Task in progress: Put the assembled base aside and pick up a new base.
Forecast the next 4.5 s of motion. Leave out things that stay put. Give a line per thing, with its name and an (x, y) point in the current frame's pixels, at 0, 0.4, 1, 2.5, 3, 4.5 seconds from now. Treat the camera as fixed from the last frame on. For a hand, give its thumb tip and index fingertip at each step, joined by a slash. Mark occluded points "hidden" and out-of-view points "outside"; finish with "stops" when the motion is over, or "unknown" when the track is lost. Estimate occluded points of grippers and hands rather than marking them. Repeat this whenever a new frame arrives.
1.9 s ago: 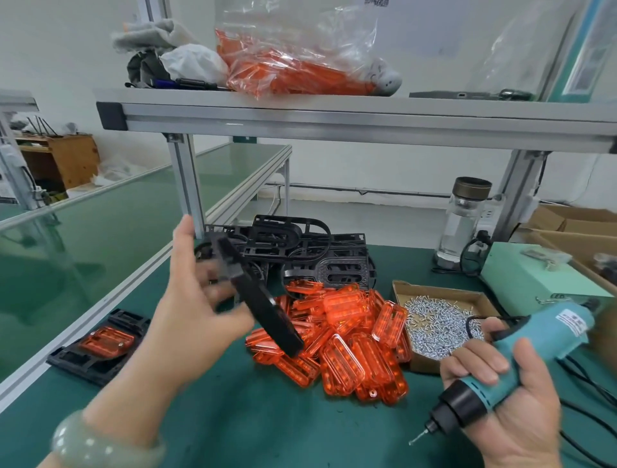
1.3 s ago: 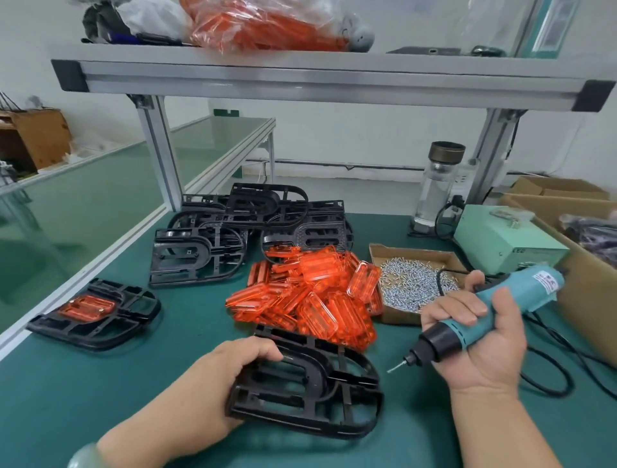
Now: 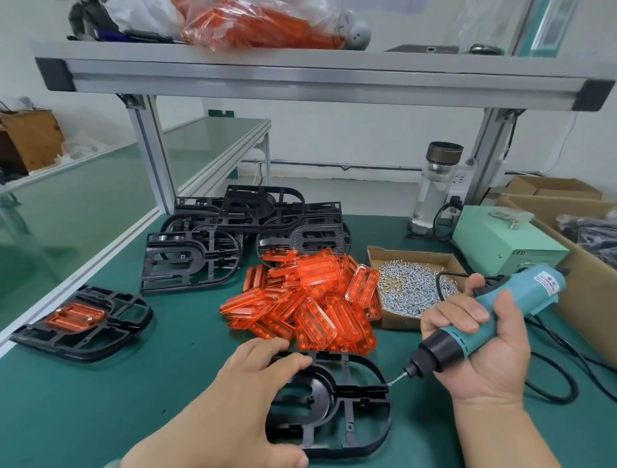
teal electric screwdriver: (485, 319) (488, 322) (488, 323) (484, 319) (475, 317) (442, 327)
black plastic base: (318, 405) (329, 404) (345, 403) (313, 388) (300, 391) (300, 391)
black plastic base: (191, 262) (191, 262) (191, 262) (191, 262) (191, 262) (363, 266)
right hand: (506, 291)/(477, 277) (514, 294)/(482, 278) (508, 292)/(478, 276) (467, 281)/(436, 264) (453, 275)/(416, 257) (436, 313)/(410, 290)

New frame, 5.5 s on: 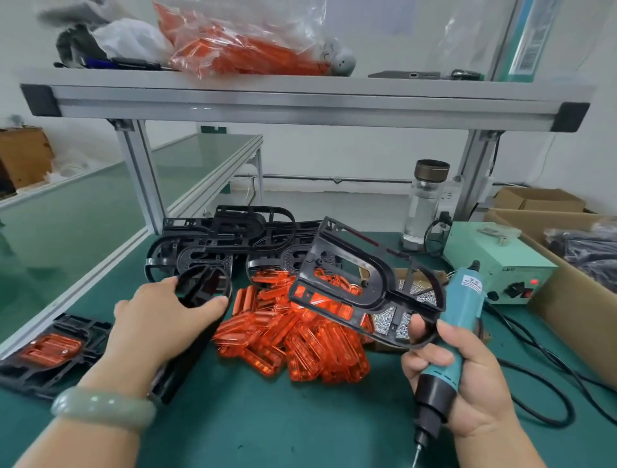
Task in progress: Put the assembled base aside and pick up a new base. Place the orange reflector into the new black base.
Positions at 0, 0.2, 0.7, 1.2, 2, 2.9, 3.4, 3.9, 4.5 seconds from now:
teal electric screwdriver: (450, 347) (447, 345) (435, 352) (457, 352) (448, 351) (441, 349) (442, 351) stops
black plastic base: (188, 333) (182, 334) (156, 347) stops
black plastic base: (364, 285) (360, 287) (339, 309) (308, 430) (315, 433) stops
orange reflector: hidden hidden hidden hidden hidden (249, 304) (286, 336) (309, 369) (305, 392)
left hand: (225, 298)/(190, 289) (212, 298)/(178, 316) (294, 286)/(296, 252) (262, 400)/(257, 349) (218, 325)/(227, 303) (230, 294)/(241, 291) (273, 318)/(278, 322) (294, 372)/(306, 328) (302, 365)/(304, 339)
right hand: (451, 336)/(433, 319) (457, 344)/(433, 321) (442, 351)/(415, 324) (466, 335)/(434, 314) (456, 337)/(424, 310) (448, 339)/(414, 310) stops

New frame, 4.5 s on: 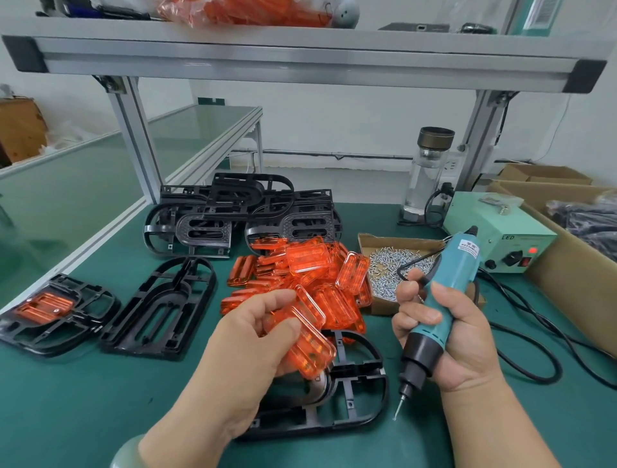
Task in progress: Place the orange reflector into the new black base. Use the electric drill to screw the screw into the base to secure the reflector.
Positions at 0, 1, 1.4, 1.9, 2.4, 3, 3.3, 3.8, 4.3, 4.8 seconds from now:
teal electric screwdriver: (440, 309) (438, 310) (438, 308) (439, 308) (437, 308) (449, 308) (468, 303) (473, 293) (465, 295) (480, 296)
black plastic base: (311, 388) (311, 388) (311, 388) (311, 388) (320, 392) (339, 390) (344, 394) stops
orange reflector: (301, 341) (300, 329) (269, 376) (290, 379) (293, 388) (312, 386) (323, 387) stops
left hand: (299, 323)/(301, 298) (295, 330)/(289, 323) (292, 340)/(308, 331) (301, 372)/(305, 369) (292, 375)/(304, 371) (310, 370)/(321, 367) (358, 297)/(369, 292) (396, 290)/(402, 298) (402, 272)/(401, 277) (321, 307)/(326, 295)
right hand: (446, 296)/(416, 272) (442, 294)/(416, 271) (440, 295)/(413, 272) (439, 294)/(413, 270) (425, 283)/(414, 272) (444, 281)/(426, 269) (477, 290)/(442, 264) (484, 281)/(446, 258) (466, 281)/(438, 259) (470, 266)/(471, 261)

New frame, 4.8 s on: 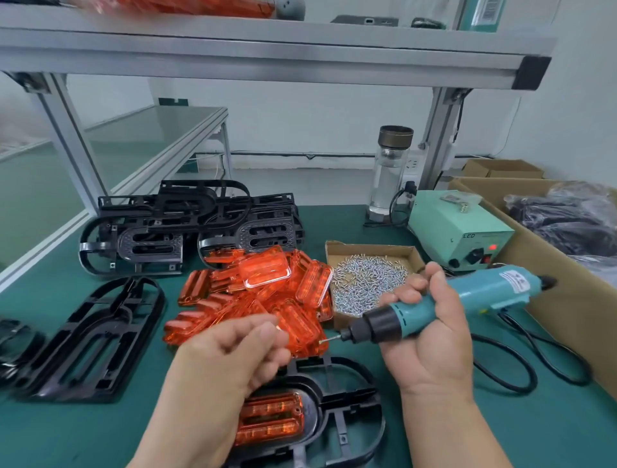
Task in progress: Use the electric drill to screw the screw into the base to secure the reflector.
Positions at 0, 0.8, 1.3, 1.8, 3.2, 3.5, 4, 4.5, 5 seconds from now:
teal electric screwdriver: (442, 304) (434, 309) (428, 312) (431, 311) (405, 287) (394, 283) (347, 267) (364, 274) (380, 279)
small silver screw: hidden (318, 344) (315, 342) (313, 344) (306, 400) (302, 405) stops
left hand: (271, 331)/(277, 316) (310, 342)/(321, 337) (302, 336)/(315, 369) (301, 342)/(309, 343) (283, 395)/(295, 384) (283, 393)/(295, 382) (283, 389)/(298, 382) (284, 392)/(298, 382) (284, 396)/(298, 382)
right hand: (430, 273)/(431, 267) (420, 276)/(423, 268) (413, 277)/(418, 271) (421, 278)/(423, 272) (360, 281)/(362, 271) (339, 287)/(342, 274) (284, 309)/(279, 281) (294, 313)/(304, 298) (318, 307)/(313, 279)

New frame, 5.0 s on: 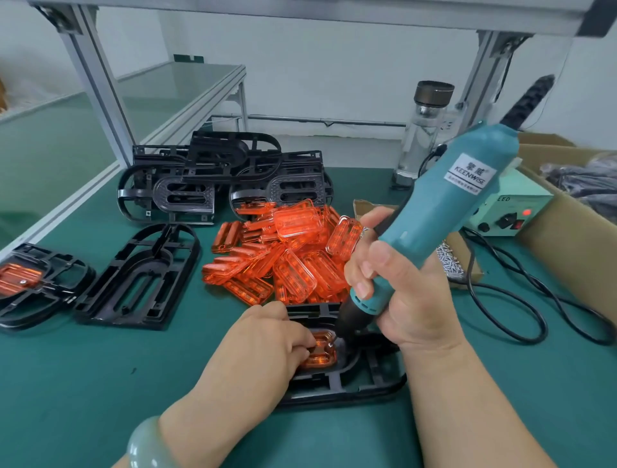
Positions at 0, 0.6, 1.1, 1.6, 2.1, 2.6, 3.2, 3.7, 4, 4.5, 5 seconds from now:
teal electric screwdriver: (429, 220) (479, 204) (504, 244) (496, 248) (496, 248) (489, 252) (484, 255) (479, 253) (476, 254) (479, 255) (470, 253)
small silver screw: (331, 344) (346, 346) stops
small silver screw: hidden hidden hidden hidden hidden hidden (355, 288) (351, 287) (352, 290) (344, 292) (337, 302)
left hand: (318, 332)/(330, 323) (323, 332)/(336, 322) (331, 308)/(333, 313) (385, 245)/(395, 242) (398, 235)/(390, 234) (351, 218)/(359, 231) (350, 286)/(363, 287) (343, 281)/(355, 303) (344, 285)/(355, 306) (309, 287)/(317, 276) (310, 354)/(313, 318)
right hand: (365, 244)/(359, 220) (385, 236)/(392, 200) (480, 219)/(478, 209) (480, 222)/(477, 210) (482, 222)/(478, 212) (481, 221)/(480, 217) (483, 220)/(477, 217) (467, 221)/(466, 217) (466, 222)/(463, 219) (473, 220)/(466, 219) (460, 220)/(452, 217)

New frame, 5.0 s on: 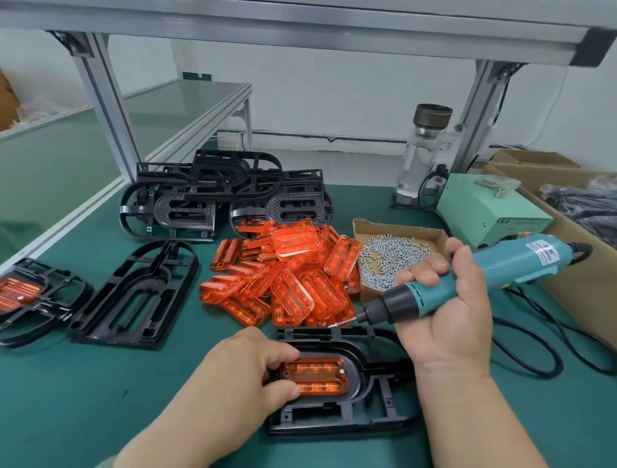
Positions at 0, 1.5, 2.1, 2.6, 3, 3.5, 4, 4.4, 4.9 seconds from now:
teal electric screwdriver: (468, 280) (409, 256) (377, 240) (337, 234) (350, 240) (345, 242) (391, 208) (462, 242) (500, 280)
black plastic base: (343, 381) (343, 381) (343, 381) (343, 381) (343, 381) (343, 381) (343, 381) (343, 381) (364, 385)
small silver screw: (334, 326) (308, 365) (301, 373) (298, 372) (297, 374) (298, 374) (298, 374) (298, 374) hidden
left hand: (306, 380)/(309, 342) (308, 381)/(311, 339) (309, 383)/(316, 345) (315, 389)/(310, 397) (315, 386)/(289, 390) (316, 380)/(292, 373) (315, 383)/(315, 342) (317, 382)/(317, 339) (414, 394)/(385, 327)
right hand: (457, 246)/(450, 243) (355, 254)/(363, 245) (310, 263)/(317, 242) (273, 278)/(270, 249) (282, 285)/(290, 270) (274, 290)/(276, 261) (304, 258)/(301, 227) (416, 225)/(419, 217) (488, 245)/(485, 247)

